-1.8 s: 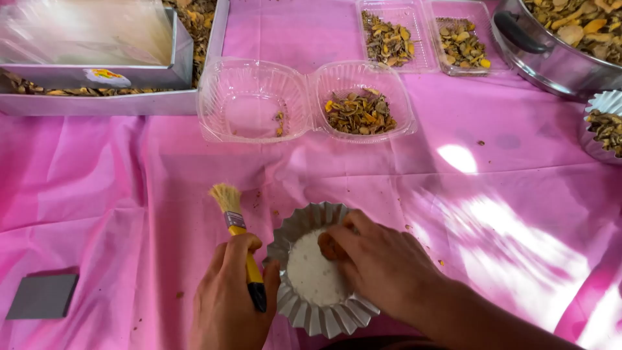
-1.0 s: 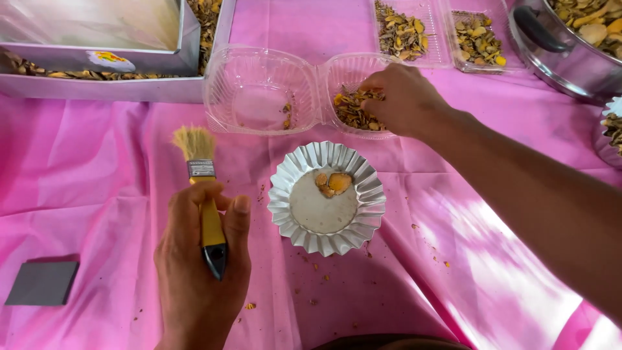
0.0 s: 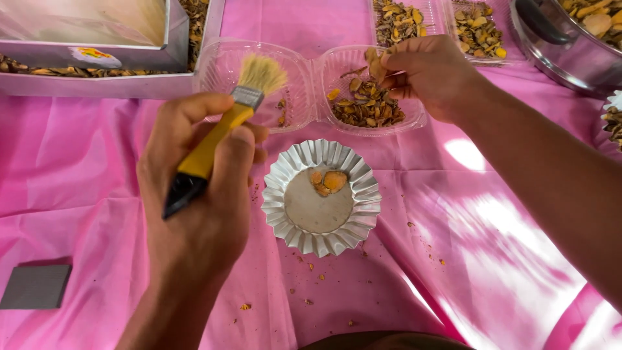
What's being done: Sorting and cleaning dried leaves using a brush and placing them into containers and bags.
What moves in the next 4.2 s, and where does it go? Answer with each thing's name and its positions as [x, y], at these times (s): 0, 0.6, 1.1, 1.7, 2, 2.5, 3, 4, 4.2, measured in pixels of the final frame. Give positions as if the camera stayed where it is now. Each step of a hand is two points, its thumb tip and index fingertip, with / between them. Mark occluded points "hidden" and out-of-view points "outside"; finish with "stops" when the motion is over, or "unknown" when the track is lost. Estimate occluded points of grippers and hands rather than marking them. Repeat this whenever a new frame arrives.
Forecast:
yellow-handled paintbrush: [224, 131] [304, 55] [303, 48] [299, 47] [309, 58] [210, 89] [202, 101] [224, 98] [269, 54]
dried brown slice: [376, 66] [386, 59] [396, 53] [400, 58] [397, 50] [338, 165] [340, 204] stops
narrow dried orange slice: hidden hidden hidden hidden hidden hidden hidden [345, 75] [358, 60]
left hand: [235, 136]/[234, 109] [311, 50]/[316, 64] [314, 45]/[313, 63] [306, 39]/[305, 52] [318, 53]/[320, 63] [211, 82]/[213, 97] [204, 92]/[208, 101] [228, 94]/[238, 97] [279, 48]/[282, 53]
right hand: [383, 62]/[380, 70] [394, 56]/[383, 69] [401, 58]/[388, 52] [405, 60]/[392, 67] [398, 51]/[373, 54] [352, 157]/[336, 157] [355, 84]/[358, 101] [353, 80]/[354, 82] [367, 68]/[362, 72]

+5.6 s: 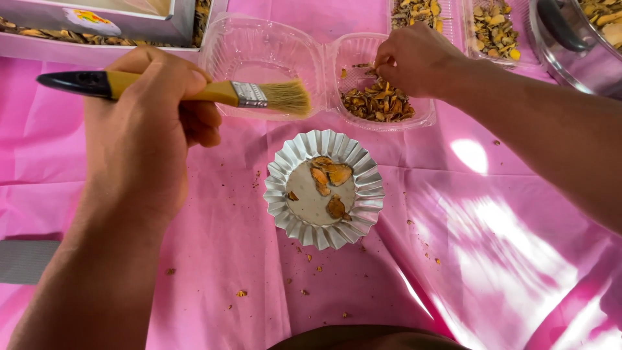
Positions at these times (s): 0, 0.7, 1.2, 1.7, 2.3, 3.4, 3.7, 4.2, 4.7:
yellow-handled paintbrush: [180, 89] [303, 16] [277, 41] [165, 115] [216, 109] [354, 36] [206, 66] [203, 112] [214, 115]
oval dried brown slice: [374, 70] [397, 52] [400, 90] [318, 209] stops
small dried brown slice: hidden hidden hidden hidden [401, 82] [425, 51] [378, 125] [313, 226] [313, 226]
left hand: [190, 80]/[194, 96] [309, 18]/[313, 41] [284, 24]/[281, 43] [172, 101]/[178, 117] [230, 101]/[227, 116] [358, 47]/[344, 73] [217, 52]/[204, 72] [212, 103]/[217, 110] [222, 106]/[229, 117]
right hand: [378, 69]/[379, 72] [400, 62]/[406, 70] [409, 98]/[406, 91] [377, 108]/[374, 105] [397, 85]/[402, 74] [427, 36]/[412, 55] [360, 131]/[359, 144] [375, 88]/[376, 90] [388, 91]/[367, 79]

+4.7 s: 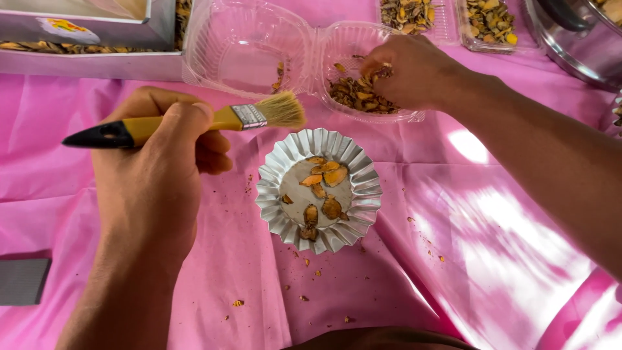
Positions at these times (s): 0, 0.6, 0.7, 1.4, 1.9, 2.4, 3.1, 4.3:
yellow-handled paintbrush: [190, 123] [213, 120] [217, 120] [259, 82] [324, 45] [312, 19] [193, 80] [279, 44]
pinch of dried slices: hidden hidden hidden [366, 73] [390, 53] [402, 46] [327, 162] hidden
left hand: [198, 114]/[207, 125] [221, 113]/[231, 125] [222, 115]/[236, 125] [271, 78]/[273, 81] [325, 47]/[324, 59] [317, 15]/[311, 37] [199, 67]/[186, 87] [286, 40]/[283, 49]
right hand: [382, 87]/[360, 75] [348, 98]/[346, 85] [353, 96]/[351, 90] [369, 73]/[367, 70] [389, 53]/[378, 51] [403, 35]/[395, 35] [341, 162]/[332, 155] [386, 71]/[379, 62]

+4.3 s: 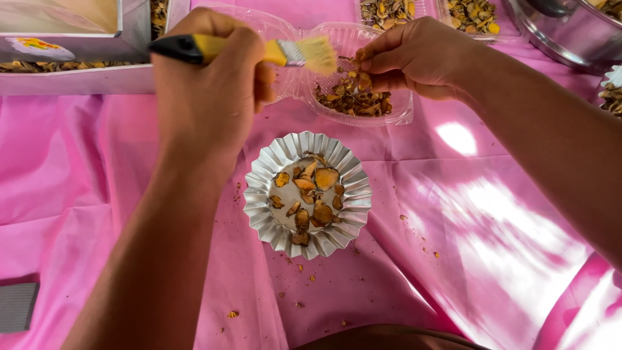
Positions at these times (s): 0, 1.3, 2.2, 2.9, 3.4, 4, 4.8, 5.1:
yellow-handled paintbrush: [248, 51] [196, 82] [237, 100] [313, 54] [302, 26] [219, 59] [248, 84] [238, 81]
pinch of dried slices: [360, 68] [323, 173] hidden hidden hidden hidden hidden hidden
pinch of dried slices: hidden hidden [361, 89] [370, 47] [384, 39] [308, 204] stops
left hand: [255, 46]/[252, 56] [201, 79]/[202, 89] [243, 99]/[248, 107] [319, 53]/[315, 68] [312, 28]/[303, 49] [224, 53]/[220, 64] [257, 75]/[257, 87] [244, 78]/[246, 82]
right hand: [367, 69]/[359, 61] [330, 171]/[318, 174] [370, 110]/[359, 90] [371, 48]/[375, 47] [379, 34]/[371, 33] [316, 184]/[308, 185] [346, 108]/[349, 107] [340, 117]/[338, 111]

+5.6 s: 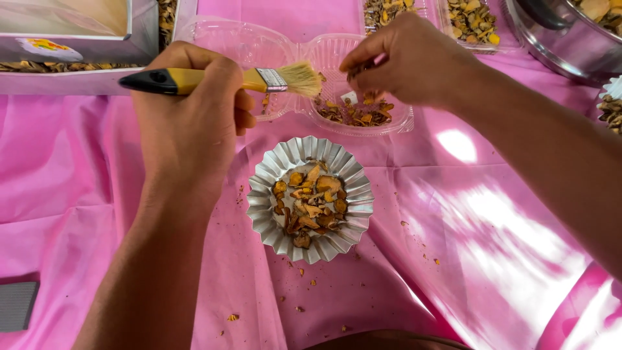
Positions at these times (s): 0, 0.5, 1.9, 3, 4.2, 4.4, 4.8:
yellow-handled paintbrush: [224, 80] [233, 71] [323, 86] [176, 58] [320, 63] [338, 49] [304, 27]
open clear plastic clamshell container: [296, 77] [296, 77] [292, 82] [296, 78] [298, 83] [297, 85] [300, 89]
pinch of dried bits: [362, 74] [311, 212] hidden hidden hidden hidden hidden
pinch of dried bits: hidden hidden [355, 102] [309, 197] [307, 206] hidden hidden
left hand: [231, 76]/[229, 83] [240, 66]/[240, 76] [328, 94]/[318, 108] [183, 50]/[176, 62] [325, 67]/[314, 76] [341, 69]/[323, 54] [309, 18]/[296, 23]
right hand: [351, 87]/[341, 74] [325, 137]/[314, 150] [341, 130]/[347, 125] [297, 218]/[290, 198] [371, 133]/[379, 121] [372, 133]/[373, 121] [364, 124]/[358, 119]

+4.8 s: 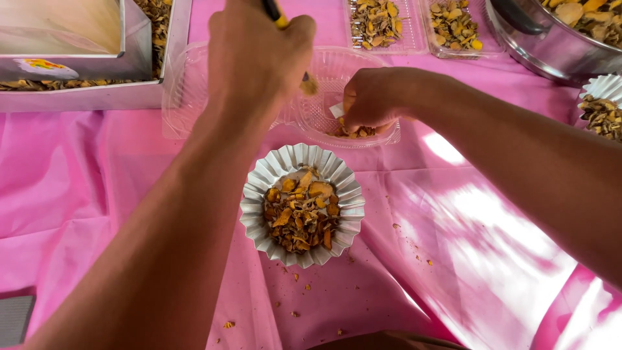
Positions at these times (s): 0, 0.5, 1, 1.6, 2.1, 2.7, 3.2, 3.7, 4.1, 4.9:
yellow-handled paintbrush: [288, 37] [282, 91] [280, 97] [281, 96] [281, 97] [283, 98] [284, 100] [285, 97] [284, 97] [291, 97]
pinch of dried bits: [358, 128] [347, 128] [346, 128] [313, 231] [306, 238] hidden hidden hidden hidden hidden
left hand: [292, 28]/[280, 33] [287, 86]/[284, 102] [284, 91]/[278, 109] [290, 91]/[287, 105] [289, 95]/[285, 109] [291, 96]/[289, 107] [293, 96]/[288, 110] [292, 95]/[289, 109] [291, 98]/[282, 111] [297, 96]/[292, 108]
right hand: [352, 128]/[347, 123] [350, 143]/[357, 130] [350, 138]/[352, 132] [297, 251]/[291, 233] [344, 139]/[354, 127] [359, 141]/[351, 126] [359, 129]/[358, 129] [364, 141]/[360, 132] [330, 173]/[327, 170] [372, 137]/[381, 112]

